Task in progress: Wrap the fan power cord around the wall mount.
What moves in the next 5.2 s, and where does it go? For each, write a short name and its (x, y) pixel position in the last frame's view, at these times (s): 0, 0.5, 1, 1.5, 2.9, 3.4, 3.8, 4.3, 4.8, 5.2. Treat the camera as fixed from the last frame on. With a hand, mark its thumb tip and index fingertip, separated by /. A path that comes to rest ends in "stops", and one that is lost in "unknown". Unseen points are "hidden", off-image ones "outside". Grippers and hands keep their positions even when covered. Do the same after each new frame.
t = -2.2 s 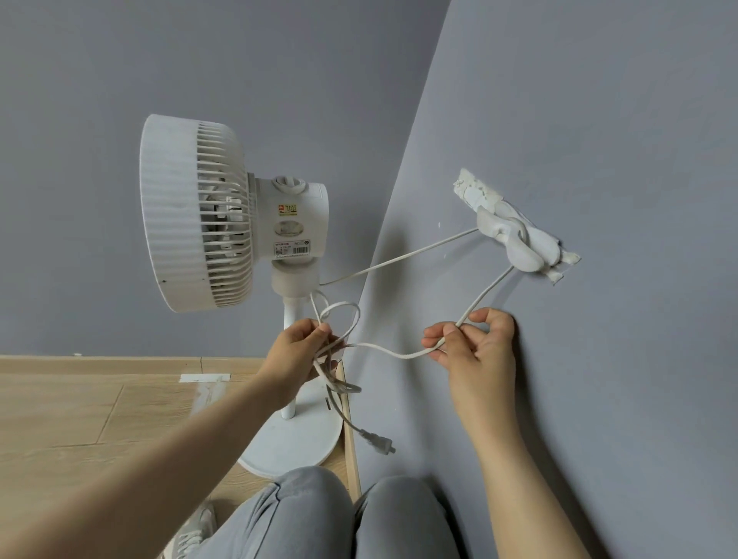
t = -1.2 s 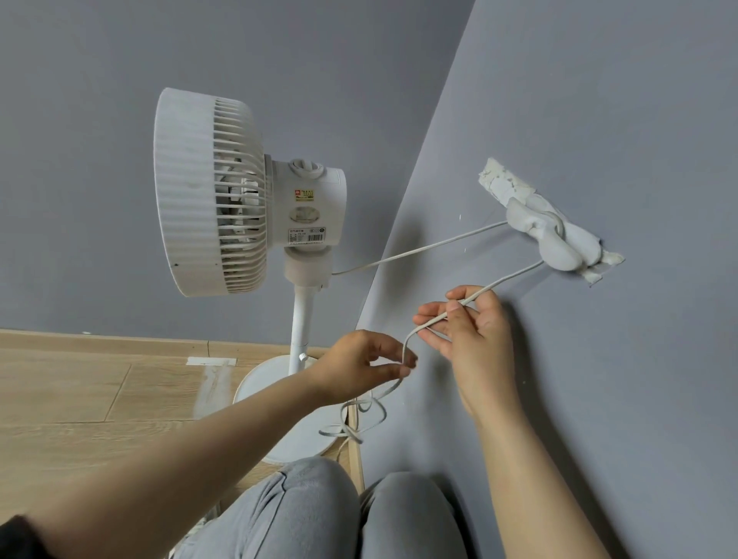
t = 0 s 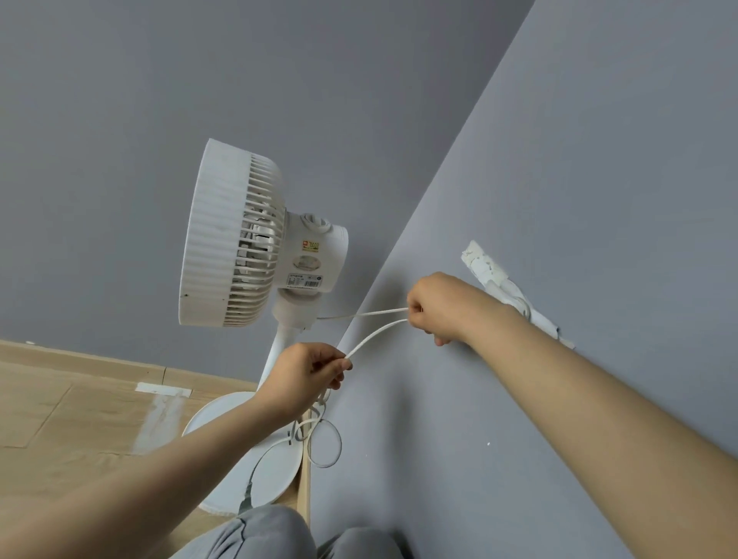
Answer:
white fan power cord: (381, 331) (399, 293) (431, 272) (469, 270) (454, 375) (439, 372) (429, 357) (404, 360) (389, 340) (399, 320)
left hand: (345, 359)/(347, 368) (364, 336)/(365, 343) (393, 316)/(396, 325) (418, 313)/(422, 326) (398, 375)/(398, 383) (390, 394)/(390, 394) (391, 378)/(382, 379) (375, 374)/(371, 384) (365, 369)/(366, 375) (366, 361)/(372, 367)
right hand: (428, 313)/(425, 329) (442, 270)/(448, 280) (483, 239)/(487, 249) (553, 238)/(541, 252) (498, 387)/(502, 359) (471, 367)/(468, 338) (468, 360)/(462, 331) (439, 354)/(418, 336) (429, 317)/(421, 332) (442, 290)/(436, 299)

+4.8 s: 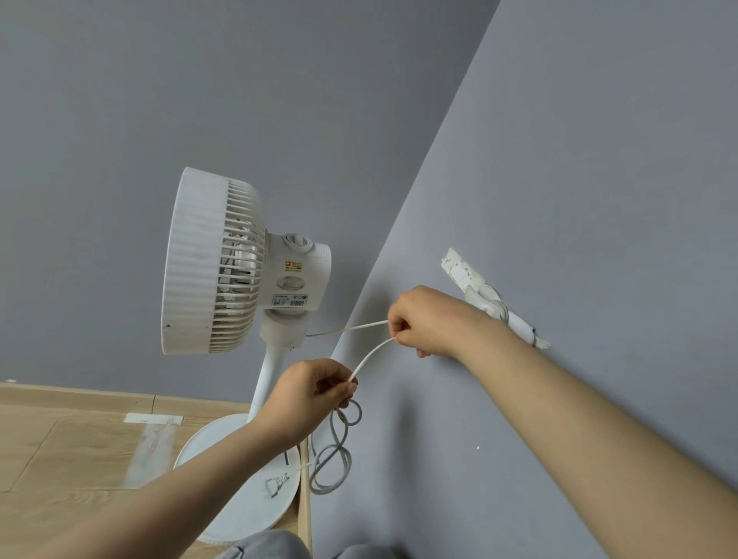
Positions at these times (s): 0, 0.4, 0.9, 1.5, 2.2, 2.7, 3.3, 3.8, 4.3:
white fan power cord: (374, 352) (383, 331) (403, 299) (432, 281) (457, 307) (452, 349) (436, 375) (417, 362) (410, 353)
left hand: (352, 382)/(354, 388) (353, 374)/(359, 380) (367, 346)/(370, 348) (388, 330)/(397, 324) (391, 339)/(403, 337) (389, 362)/(401, 364) (387, 394)/(393, 394) (383, 396)/(382, 393) (377, 387)/(369, 385)
right hand: (411, 326)/(405, 341) (423, 299)/(417, 308) (450, 270)/(445, 277) (494, 246)/(485, 257) (541, 299)/(512, 303) (518, 360)/(503, 342) (466, 391)/(470, 352) (451, 376)/(451, 338) (376, 433)/(374, 418)

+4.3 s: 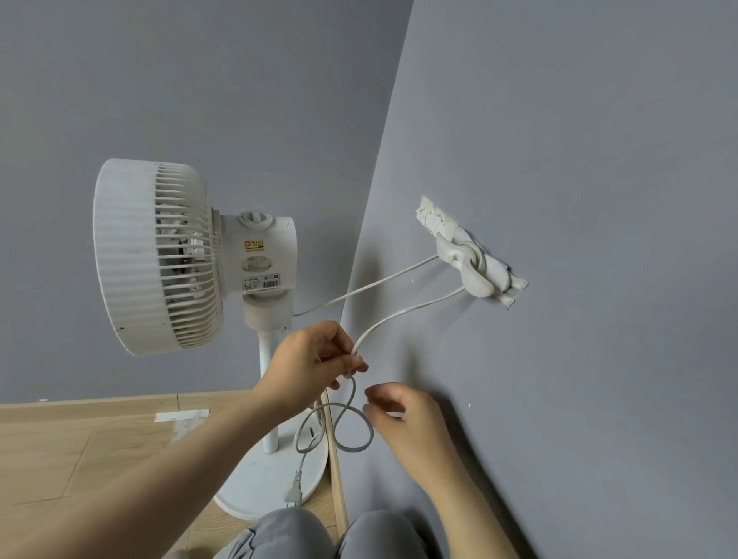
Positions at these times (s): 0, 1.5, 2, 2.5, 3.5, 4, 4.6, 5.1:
white fan power cord: (386, 318) (369, 316) (344, 326) (339, 327) (367, 273) (388, 258) (397, 284) (413, 331)
left hand: (356, 359)/(347, 358) (337, 328)/(332, 349) (310, 338)/(317, 353) (309, 347)/(315, 361) (332, 328)/(348, 330) (329, 326)/(343, 320) (320, 325)/(336, 323) (335, 341)/(345, 344)
right hand: (363, 406)/(361, 391) (380, 400)/(379, 394) (377, 327)/(365, 310) (380, 304)/(366, 312) (420, 225)/(415, 228) (463, 175)/(452, 184) (508, 257)/(476, 256) (493, 328)/(482, 333)

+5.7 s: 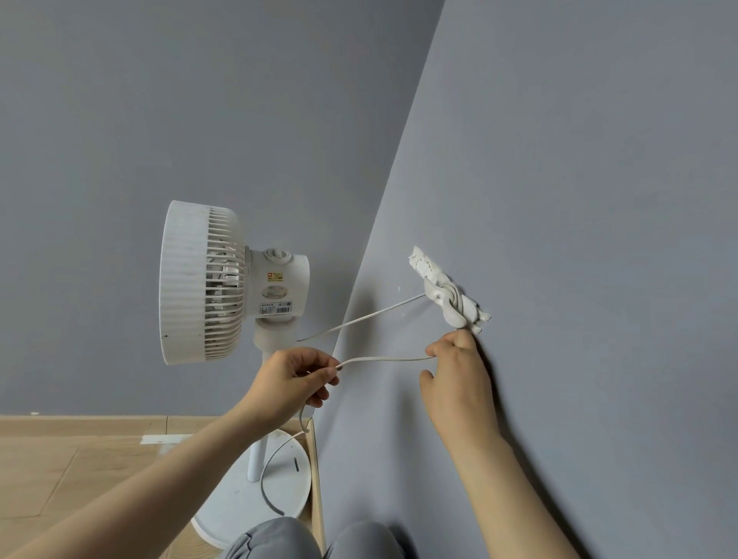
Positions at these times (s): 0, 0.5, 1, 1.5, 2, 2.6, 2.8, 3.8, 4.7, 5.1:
white fan power cord: (386, 358) (379, 351) (372, 356) (344, 347) (341, 331) (365, 305) (368, 300) (388, 316) (381, 353) (378, 358)
left hand: (332, 369)/(338, 372) (337, 377)/(343, 392) (337, 388)/(337, 390) (318, 362)/(320, 368) (323, 355)/(327, 360) (326, 348)/(331, 356) (327, 339)/(333, 348) (322, 336)/(331, 348) (328, 362)/(333, 372) (340, 382)/(345, 391)
right hand: (437, 365)/(431, 354) (412, 344)/(413, 323) (406, 342)/(406, 320) (373, 331)/(354, 321) (370, 308)/(365, 315) (412, 256)/(408, 260) (422, 244)/(414, 250) (456, 308)/(449, 307) (430, 367)/(431, 343) (413, 355)/(413, 332)

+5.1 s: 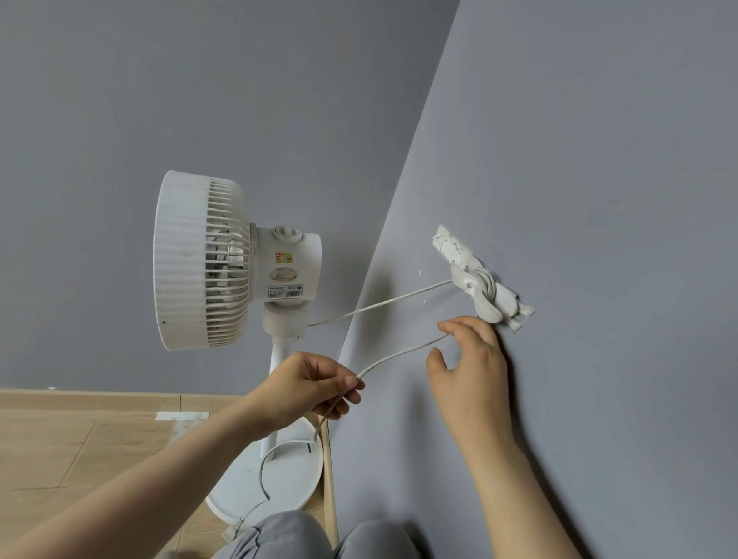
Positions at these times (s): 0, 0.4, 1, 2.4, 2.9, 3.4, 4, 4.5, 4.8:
white fan power cord: (398, 354) (394, 364) (372, 357) (379, 276) (392, 261) (402, 272) (413, 335) (420, 362) (408, 362)
left hand: (355, 379)/(360, 389) (354, 395)/(356, 394) (340, 369)/(336, 373) (343, 339)/(347, 343) (342, 330)/(348, 336) (338, 334)/(346, 339) (351, 352)/(356, 360) (359, 370)/(361, 376) (354, 379)/(353, 387)
right hand: (438, 351)/(438, 325) (434, 342)/(429, 316) (399, 342)/(381, 326) (464, 230)/(453, 228) (478, 219)/(470, 225) (494, 259)/(486, 263) (488, 336)/(484, 329) (470, 364)/(481, 326) (447, 362)/(465, 318)

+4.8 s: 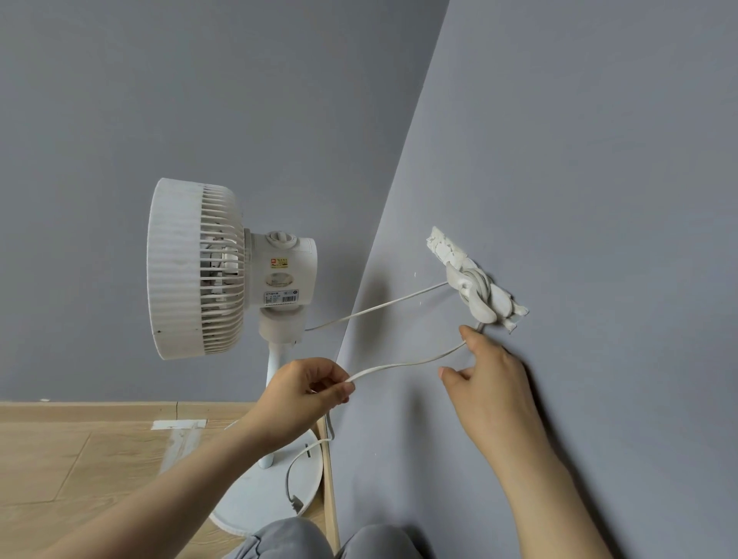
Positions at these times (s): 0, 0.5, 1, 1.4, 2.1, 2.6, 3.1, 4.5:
white fan power cord: (406, 364) (404, 369) (385, 355) (359, 360) (353, 316) (367, 292) (380, 277) (418, 336)
left hand: (352, 382)/(351, 391) (367, 400)/(372, 402) (351, 373)/(341, 380) (336, 373)/(326, 379) (326, 360)/(317, 367) (334, 346)/(323, 360) (338, 335)/(346, 350) (357, 345)/(367, 359)
right hand: (444, 363)/(461, 318) (429, 347)/(446, 304) (419, 346)/(409, 325) (397, 342)/(376, 343) (407, 276)/(399, 287) (433, 252)/(423, 262) (465, 230)/(451, 233) (490, 337)/(488, 337)

